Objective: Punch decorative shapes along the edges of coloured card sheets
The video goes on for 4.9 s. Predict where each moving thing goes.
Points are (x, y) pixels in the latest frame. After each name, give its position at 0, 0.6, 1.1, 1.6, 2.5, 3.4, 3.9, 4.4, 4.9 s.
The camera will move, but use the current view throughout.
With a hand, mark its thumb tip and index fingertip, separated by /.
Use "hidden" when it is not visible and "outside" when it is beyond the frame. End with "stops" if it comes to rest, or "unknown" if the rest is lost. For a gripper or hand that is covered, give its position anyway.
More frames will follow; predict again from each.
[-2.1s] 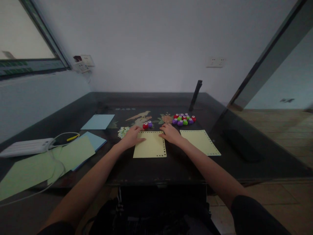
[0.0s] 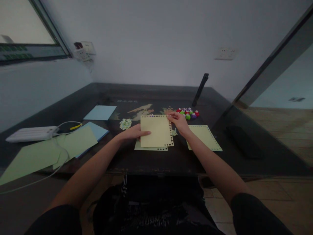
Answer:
yellow card sheet with punched edges: (156, 131) (139, 107) (137, 106) (140, 107) (159, 114) (161, 116) (164, 118) stops
left hand: (150, 134)/(152, 132) (137, 114)/(138, 115) (137, 114)/(136, 111) (140, 117)/(139, 114) (159, 126)/(157, 126) (159, 128)/(156, 131) (160, 130)/(157, 134) stops
right hand: (167, 116)/(167, 116) (158, 116)/(158, 119) (145, 120)/(148, 117) (147, 119)/(147, 116) (179, 125)/(178, 122) (179, 125)/(178, 123) (176, 128)/(177, 126) stops

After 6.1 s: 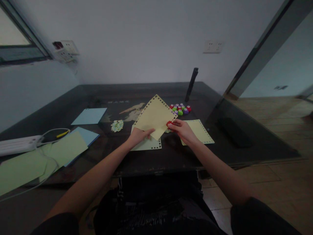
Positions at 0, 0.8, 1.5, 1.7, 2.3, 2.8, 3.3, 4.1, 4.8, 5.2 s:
left hand: (154, 130)/(149, 136) (154, 130)/(149, 135) (155, 130)/(150, 135) (155, 130)/(151, 134) (156, 131)/(154, 136) (156, 131)/(154, 139) stops

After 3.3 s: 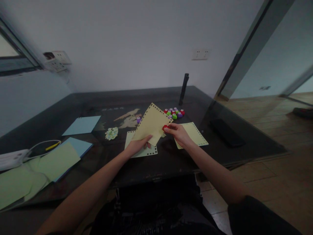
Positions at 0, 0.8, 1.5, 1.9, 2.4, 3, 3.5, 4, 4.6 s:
yellow card sheet with punched edges: (153, 125) (153, 125) (152, 124) (151, 123) (152, 122) (153, 123) (153, 123) (153, 123) (148, 119)
left hand: (151, 136)/(149, 148) (151, 136)/(149, 147) (151, 135)/(149, 146) (150, 135)/(148, 145) (150, 135)/(148, 146) (151, 136)/(149, 146) (150, 135)/(148, 146) (149, 133)/(146, 140) (148, 132)/(147, 139)
right hand: (164, 129)/(164, 128) (164, 129)/(165, 127) (164, 129)/(165, 126) (164, 129)/(165, 125) (165, 130)/(166, 124) (165, 131)/(165, 121) (166, 130)/(165, 121) (165, 131)/(166, 124) (166, 129)/(167, 123)

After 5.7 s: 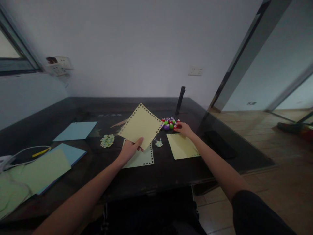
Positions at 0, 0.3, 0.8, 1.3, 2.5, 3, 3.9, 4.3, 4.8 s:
yellow card sheet with punched edges: (142, 127) (142, 127) (144, 127) (145, 129) (148, 141) (144, 143) (144, 143) (145, 141) (146, 141)
left hand: (143, 139)/(142, 147) (144, 139)/(142, 146) (145, 140)/(144, 147) (147, 142)/(145, 150) (149, 147)/(150, 149) (150, 148)/(151, 148) (150, 149)/(150, 150) (149, 148)/(149, 150) (148, 143)/(148, 146)
right hand: (175, 130)/(175, 127) (175, 129)/(175, 126) (161, 134)/(163, 135) (161, 136)/(163, 137) (155, 141)/(157, 143) (152, 146)/(153, 147) (152, 148)/(154, 149) (152, 147)/(154, 147) (152, 145)/(153, 145)

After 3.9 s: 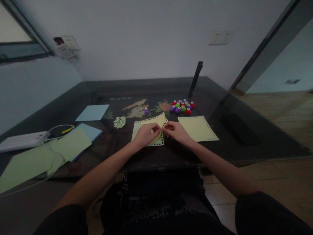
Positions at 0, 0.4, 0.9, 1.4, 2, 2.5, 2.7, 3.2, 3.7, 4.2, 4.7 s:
yellow card sheet with punched edges: (154, 125) (155, 123) (156, 123) (184, 99) (205, 105) (187, 110) (183, 109) (184, 111) (192, 108) (203, 124) (201, 129)
left hand: (160, 131)/(160, 132) (159, 130)/(160, 132) (158, 125)/(158, 127) (162, 127)/(161, 130) (168, 123)/(169, 125) (169, 116)/(169, 118) (166, 116)/(166, 116) (167, 118)/(166, 117) (174, 116)/(171, 109) (185, 128)/(185, 124) (185, 131)/(184, 126)
right hand: (162, 130)/(164, 131) (162, 129)/(164, 129) (162, 126)/(163, 127) (192, 105)/(190, 103) (208, 112)/(207, 110) (195, 119)/(194, 117) (194, 120)/(193, 119) (193, 123)/(195, 123) (203, 120)/(203, 119) (214, 131)/(216, 125) (213, 134)/(212, 131)

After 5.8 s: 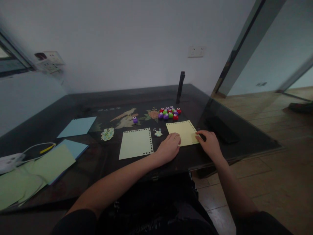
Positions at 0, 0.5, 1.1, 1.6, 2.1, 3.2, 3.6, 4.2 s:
pale green card sheet with punched edges: (136, 143) (136, 143) (136, 143) (136, 143) (133, 136) (156, 107) (157, 106) (156, 104)
purple craft punch: (135, 120) (135, 120) (135, 120) (135, 120) (135, 120) (134, 119) (137, 120) (150, 125)
left hand: (177, 147)/(181, 146) (145, 133)/(146, 130) (129, 137)/(129, 131) (129, 136)/(128, 132) (125, 126)/(125, 125) (138, 120)/(135, 118) (142, 122)/(142, 118) (150, 124)/(151, 123)
right hand: (198, 136)/(196, 134) (176, 128)/(174, 127) (147, 135)/(148, 127) (148, 134)/(148, 129) (147, 130)/(147, 125) (160, 119)/(161, 117) (159, 118)/(159, 116) (157, 118)/(158, 117)

